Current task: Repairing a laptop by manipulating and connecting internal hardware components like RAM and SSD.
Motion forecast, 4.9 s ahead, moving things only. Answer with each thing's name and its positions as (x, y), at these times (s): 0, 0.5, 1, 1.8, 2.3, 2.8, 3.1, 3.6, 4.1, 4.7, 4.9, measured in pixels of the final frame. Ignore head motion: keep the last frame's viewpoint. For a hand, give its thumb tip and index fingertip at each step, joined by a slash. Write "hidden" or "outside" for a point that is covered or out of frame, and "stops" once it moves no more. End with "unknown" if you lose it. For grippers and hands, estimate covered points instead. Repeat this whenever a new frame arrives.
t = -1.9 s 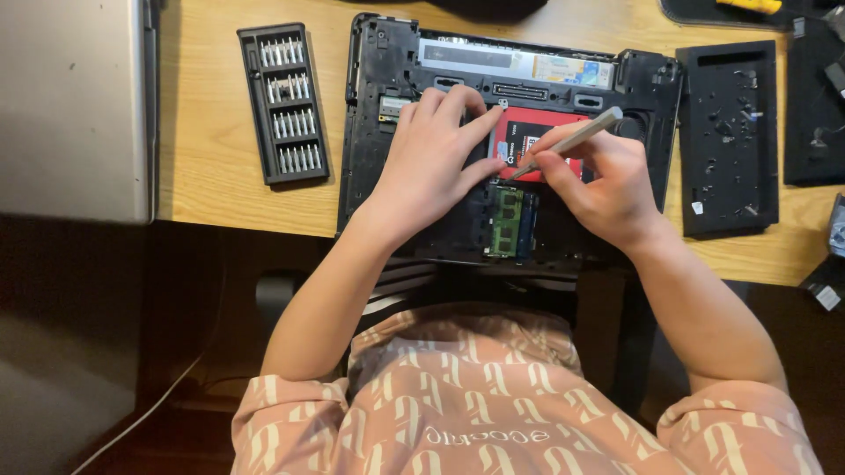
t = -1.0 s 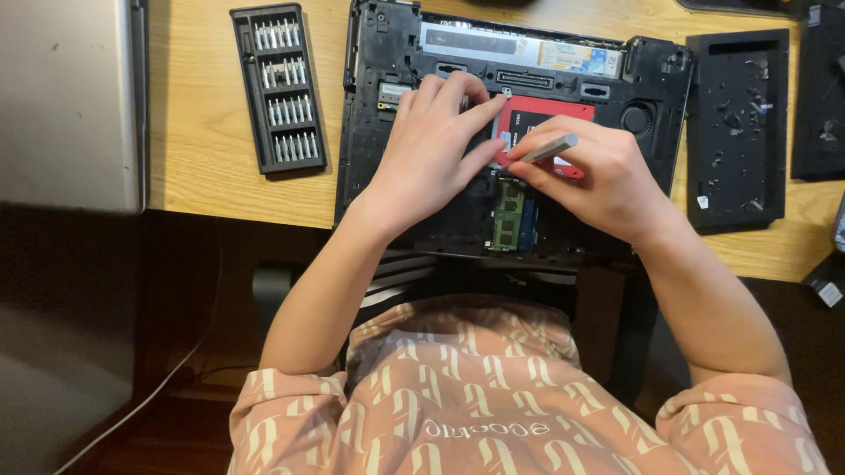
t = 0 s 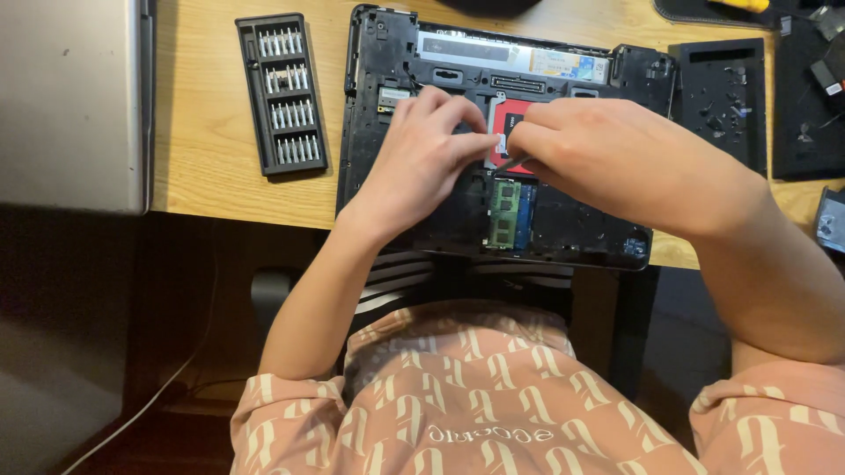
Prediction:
silver precision screwdriver: (518, 161) (514, 158) (510, 155) (506, 164) (629, 190) (735, 211) (791, 223) (790, 239) (791, 251) (724, 241) (724, 231)
black tray of screws: (723, 119) (723, 119) (723, 119) (723, 119) (723, 119) (723, 119) (723, 119) (723, 119) (720, 129) (715, 133) (711, 134)
left hand: (476, 159)/(493, 148) (456, 168)/(496, 155) (462, 168)/(496, 152) (461, 170)/(494, 152) (457, 171)/(499, 150) (462, 172)/(509, 142) (495, 155)/(537, 126) (628, 158)/(649, 145) (666, 182)/(684, 167) (656, 212)/(677, 190) (653, 232)/(672, 205)
right hand: (529, 172)/(543, 153) (509, 171)/(549, 152) (504, 161)/(523, 137) (524, 169)/(544, 158) (537, 158)/(531, 148) unknown

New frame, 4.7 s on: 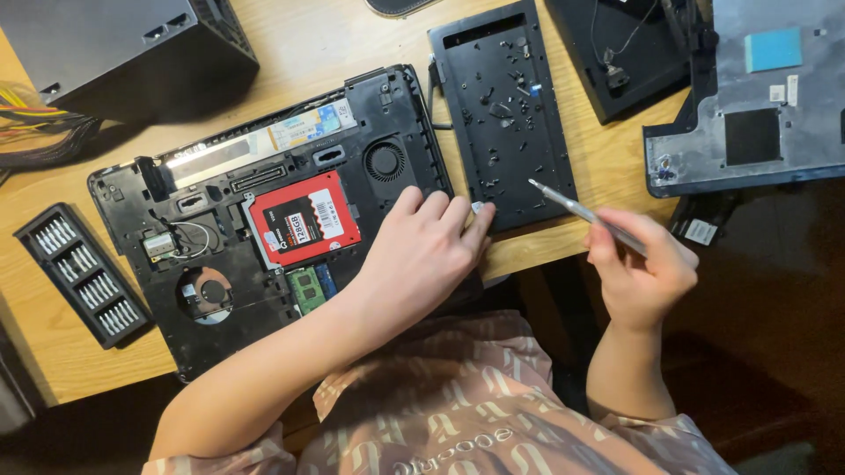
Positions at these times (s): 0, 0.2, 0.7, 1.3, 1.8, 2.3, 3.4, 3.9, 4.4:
silver precision screwdriver: (594, 219) (584, 210) (585, 204) (626, 202) (610, 221) (469, 278) (371, 288) (374, 285) (364, 276)
left hand: (466, 244)/(486, 205) (474, 265)/(489, 224) (460, 155)/(456, 151) (507, 147)/(491, 143) (406, 171)/(409, 189) (290, 267)/(313, 277) (296, 287)/(312, 275) (294, 295)/(304, 277) (269, 289)/(266, 268)
right hand: (598, 220)/(610, 211) (585, 213)/(594, 203) (589, 209)/(597, 203) (635, 211)/(638, 206) (623, 232)/(627, 225) (485, 291)/(498, 275) (381, 291)/(387, 292) (388, 284)/(389, 279) (376, 273)/(373, 266)

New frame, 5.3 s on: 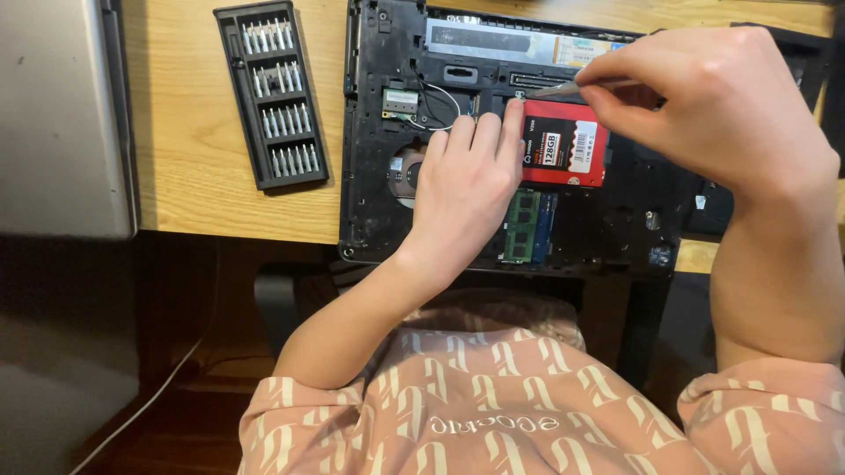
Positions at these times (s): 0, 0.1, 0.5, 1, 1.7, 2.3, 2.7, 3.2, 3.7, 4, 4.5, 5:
silver precision screwdriver: (581, 88) (579, 88) (575, 85) (576, 83) (666, 159) (683, 186) (678, 199) (656, 212) (658, 215) (654, 216) (650, 211) (645, 149)
tiny screw: (520, 96) (520, 97) (523, 93) (524, 95) (578, 154) (593, 179) (587, 192) (585, 208) (585, 213) (582, 198) (576, 173) (570, 147)
left hand: (517, 151)/(513, 100) (515, 152)/(513, 100) (515, 151)/(516, 100) (513, 154)/(516, 102) (567, 188)/(561, 144) (582, 189)/(588, 175) (575, 200)/(580, 178) (583, 223)/(593, 197) (581, 227)/(592, 201) (580, 226)/(592, 200) (582, 227)/(594, 193) (508, 154)/(503, 113)
right hand: (595, 94)/(595, 73) (593, 92)/(592, 72) (586, 97)/(594, 78) (592, 97)/(594, 77) (674, 165)/(680, 142) (686, 195)/(693, 173) (698, 207)/(705, 188) (676, 217)/(685, 197) (675, 222)/(683, 201) (666, 231)/(675, 206) (665, 222)/(670, 200) (662, 162)/(665, 139)

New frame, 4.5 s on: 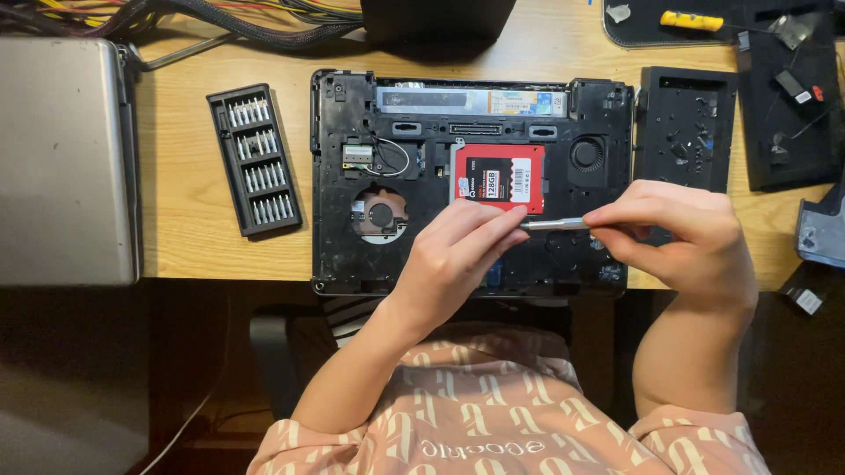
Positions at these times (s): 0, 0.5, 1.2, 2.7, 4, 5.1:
silver precision screwdriver: (584, 223) (563, 169) (482, 120) (480, 121) hidden (471, 120)
tiny screw: (510, 195) (502, 174) (444, 135) (445, 134) hidden hidden
left hand: (520, 241)/(520, 209) (456, 184)/(445, 151) (450, 182)/(440, 140) (445, 187)/(441, 139) (451, 188)/(447, 143) (445, 192)/(441, 144)
right hand: (599, 232)/(596, 211) (580, 178)/(576, 159) (501, 132)/(493, 116) (498, 136)/(493, 116) (457, 130)/(503, 105) (495, 118)/(518, 104)

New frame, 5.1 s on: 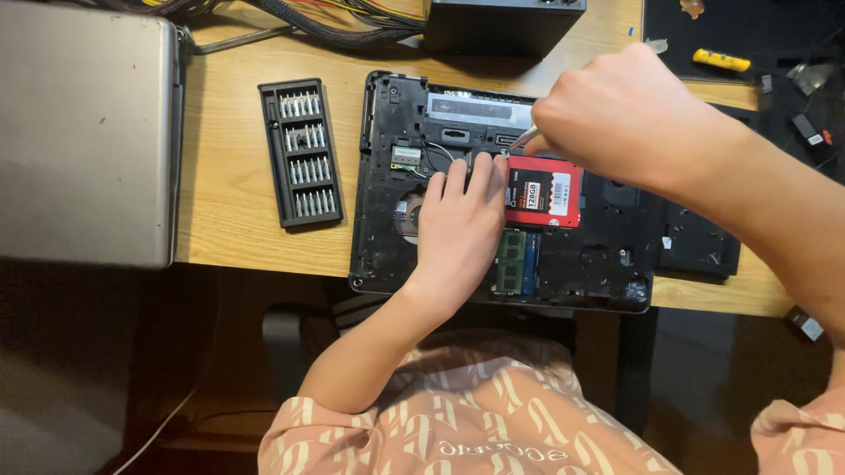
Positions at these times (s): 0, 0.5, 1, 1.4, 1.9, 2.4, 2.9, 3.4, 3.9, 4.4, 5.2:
silver precision screwdriver: (528, 136) (518, 138) (526, 140) (512, 145) (505, 146) (510, 144) (712, 242) (674, 302) (655, 306) (667, 304) (666, 333)
left hand: (491, 201)/(495, 155) (490, 205)/(494, 157) (490, 204)/(492, 154) (490, 204)/(493, 157) (489, 204)/(492, 156) (488, 203)/(491, 156) (495, 204)/(507, 157) (500, 186)/(498, 162) (500, 186)/(499, 168) (494, 189)/(496, 170) (483, 191)/(490, 169)
right hand: (552, 136)/(577, 125) (541, 139)/(553, 119) (543, 150)/(582, 135) (539, 135)/(538, 121) (515, 152)/(560, 131) (514, 140)/(566, 131) (751, 253)/(712, 245) (676, 301)/(683, 295) (666, 307)/(675, 292) (678, 308)/(675, 296) (677, 340)/(666, 320)

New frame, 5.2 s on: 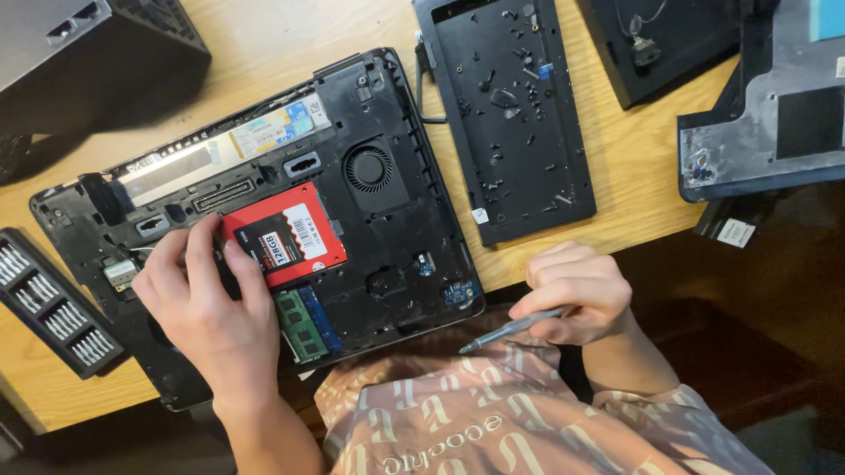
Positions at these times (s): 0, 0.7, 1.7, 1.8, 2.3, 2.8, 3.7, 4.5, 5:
silver precision screwdriver: (518, 326) (565, 305) (513, 205) (564, 192) (600, 257) (551, 339) (546, 172) (220, 211) (193, 199)
left hand: (231, 249)/(216, 226) (226, 249)/(208, 226) (225, 249)/(204, 227) (224, 250)/(202, 228) (433, 306)/(420, 275) (474, 299)/(482, 280) (243, 336)/(247, 330) (197, 322)/(166, 328) (198, 321)/(167, 325)
right hand: (528, 334)/(522, 301) (563, 310)/(561, 287) (504, 210)/(504, 189) (522, 202)/(527, 185) (526, 240)/(539, 229) (474, 282)/(495, 267) (519, 180)/(529, 153) (230, 218)/(209, 196) (186, 220)/(211, 192)

